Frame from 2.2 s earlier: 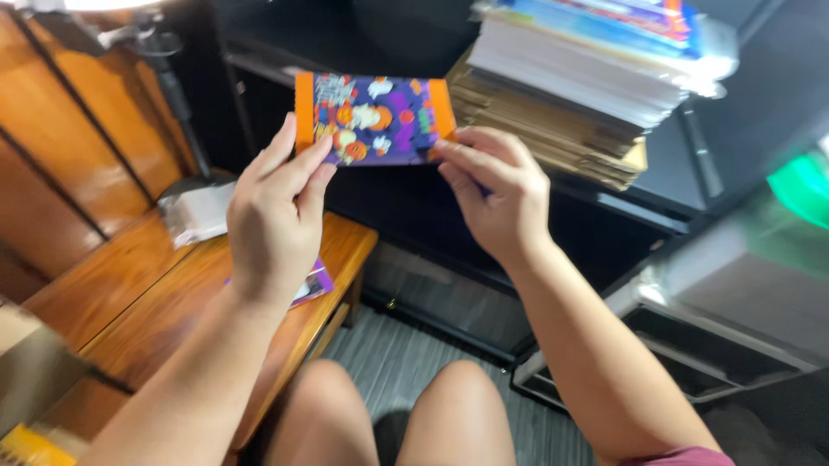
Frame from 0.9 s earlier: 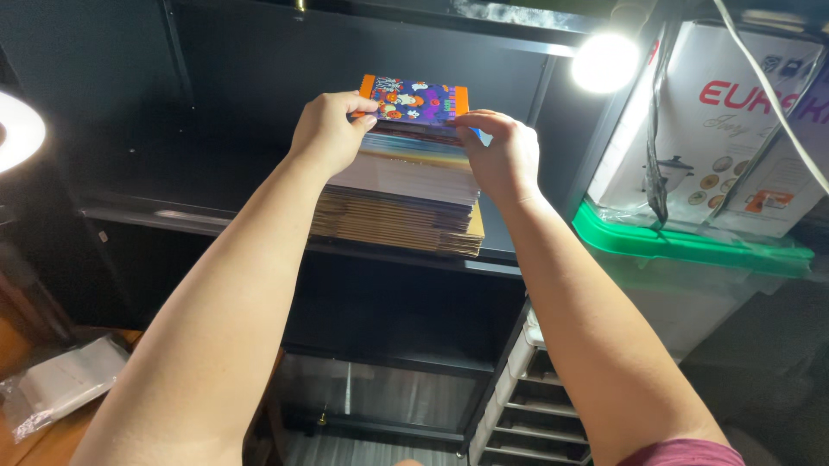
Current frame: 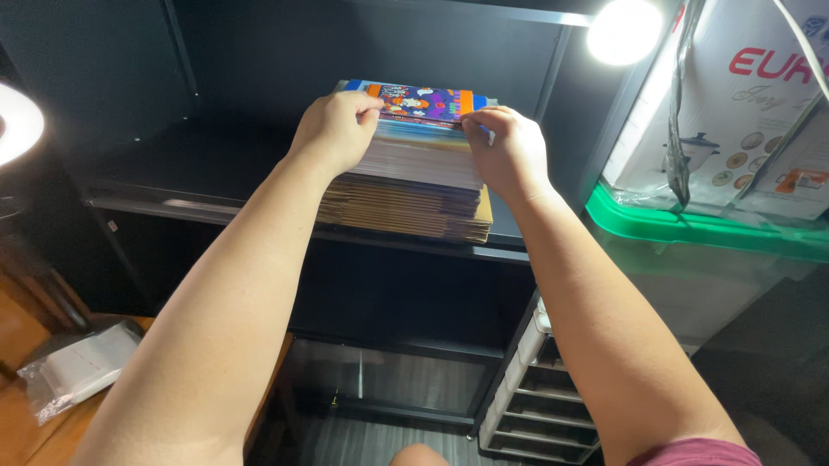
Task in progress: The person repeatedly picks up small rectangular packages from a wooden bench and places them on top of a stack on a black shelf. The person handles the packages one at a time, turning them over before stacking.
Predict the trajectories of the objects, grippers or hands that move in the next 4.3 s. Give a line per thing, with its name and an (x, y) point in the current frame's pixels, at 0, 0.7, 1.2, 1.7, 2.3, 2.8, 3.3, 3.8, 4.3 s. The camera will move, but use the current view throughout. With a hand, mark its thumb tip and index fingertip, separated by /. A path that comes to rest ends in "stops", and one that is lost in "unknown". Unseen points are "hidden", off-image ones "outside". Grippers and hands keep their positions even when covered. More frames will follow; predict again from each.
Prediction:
orange and purple packet with white labels: (168, 428) (168, 428) (168, 428) (88, 446) (64, 460) (59, 463) (55, 465) (60, 462) (71, 456)
left hand: (372, 113)/(382, 106) (263, 306)/(259, 286) (180, 455)/(168, 441) (183, 465)/(152, 454) outside/(157, 464) (169, 464)/(160, 459) (164, 465)/(155, 458) outside/(155, 461) outside/(161, 465)
right hand: (465, 122)/(463, 118) (331, 265)/(321, 260) (259, 371)/(252, 361) (226, 432)/(215, 405) (231, 424)/(225, 409) stops

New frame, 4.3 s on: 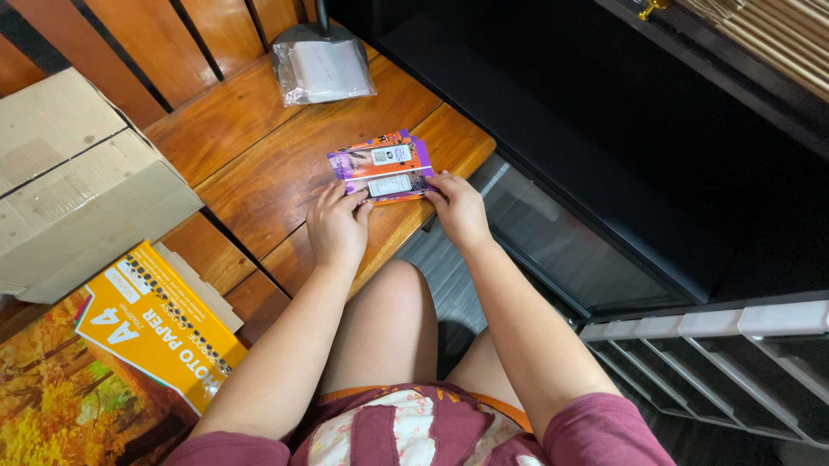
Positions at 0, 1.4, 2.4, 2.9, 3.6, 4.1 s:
orange and purple packet with white labels: (385, 171) (390, 147) hidden outside outside outside
left hand: (370, 206)/(366, 196) (365, 183)/(364, 170) outside outside outside outside
right hand: (426, 192)/(426, 178) (438, 164)/(435, 152) unknown

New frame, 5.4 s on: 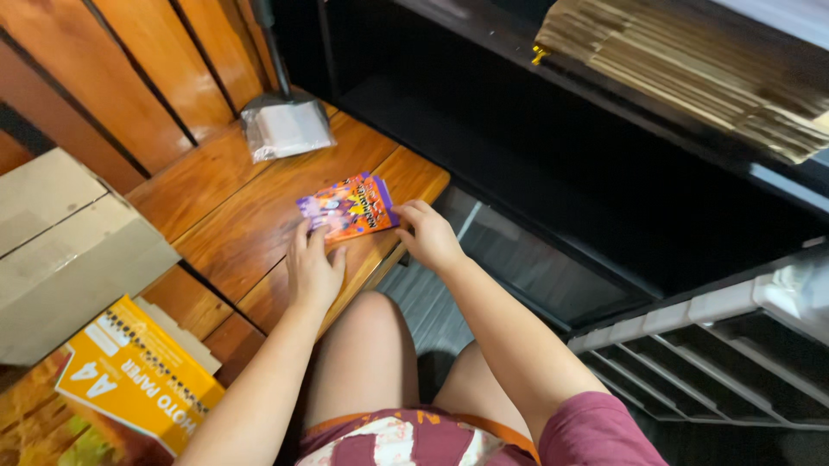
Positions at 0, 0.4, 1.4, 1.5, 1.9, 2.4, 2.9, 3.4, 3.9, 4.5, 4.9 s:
orange Halloween packet with purple haunted house: (350, 208) (342, 210) (341, 209) (342, 208) (343, 211) (344, 211) (343, 211) (344, 211) (343, 211) (353, 197) (447, 31)
left hand: (342, 249)/(328, 228) (343, 252)/(330, 231) (333, 245)/(332, 233) (333, 245)/(330, 233) (337, 247)/(329, 233) (337, 248)/(328, 233) (337, 248)/(329, 233) (336, 248)/(329, 234) (336, 247)/(330, 235) (336, 232)/(333, 216) (374, 91)/(378, 61)
right hand: (395, 232)/(392, 210) (386, 233)/(383, 208) (389, 220)/(389, 217) (389, 221)/(387, 217) (387, 224)/(388, 215) (388, 226)/(388, 214) (388, 227)/(388, 215) (388, 227)/(387, 215) (389, 227)/(387, 217) (398, 210)/(397, 201) (506, 102)/(511, 85)

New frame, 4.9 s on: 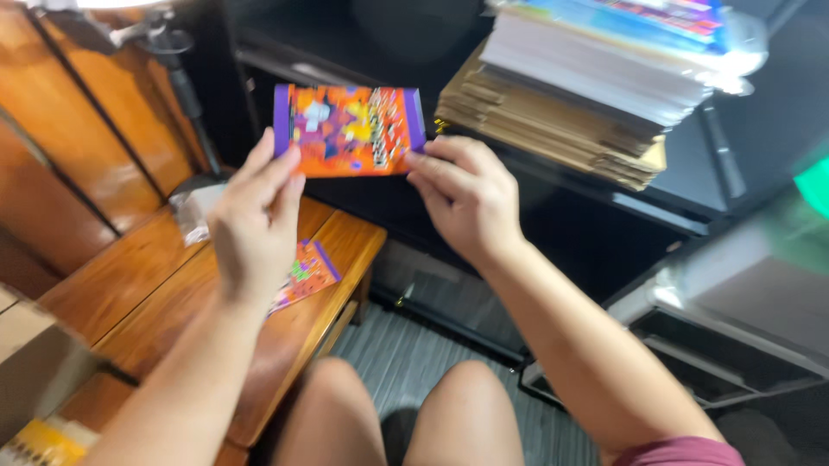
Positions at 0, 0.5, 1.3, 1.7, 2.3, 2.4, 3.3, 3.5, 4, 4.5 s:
orange Halloween packet with purple haunted house: (348, 131) outside outside outside outside outside outside outside hidden hidden
orange Halloween packet with green lettering: (299, 274) (299, 274) (299, 274) (299, 274) (299, 274) (299, 274) (299, 274) (296, 281) (279, 282) (269, 287)
left hand: (297, 175)/(297, 152) outside outside outside outside outside (294, 296)/(285, 271) (277, 313)/(264, 294) (286, 318)/(260, 300) (283, 322)/(264, 309)
right hand: (408, 173)/(409, 161) (659, 20)/(657, 0) (702, 12)/outside (695, 25)/(688, 16) (688, 33)/(683, 21) (686, 31)/(703, 3) (387, 247)/(377, 234) (366, 267)/(361, 249) (326, 296)/(321, 271) (323, 301)/(319, 278)

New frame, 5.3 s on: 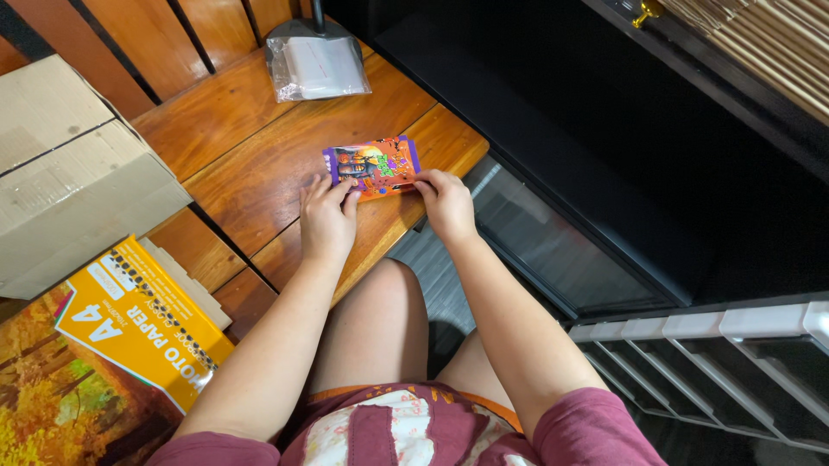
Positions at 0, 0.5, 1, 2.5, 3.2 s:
orange Halloween packet with green lettering: (372, 170) (373, 168) (372, 168) (372, 166) (466, 102)
left hand: (358, 195)/(352, 181) (363, 201)/(354, 185) (362, 202)/(353, 187) (361, 199)/(354, 184) (417, 149)/(413, 124)
right hand: (418, 182)/(415, 177) (415, 189)/(414, 176) (412, 192)/(416, 178) (413, 191)/(414, 179) (528, 135)/(530, 123)

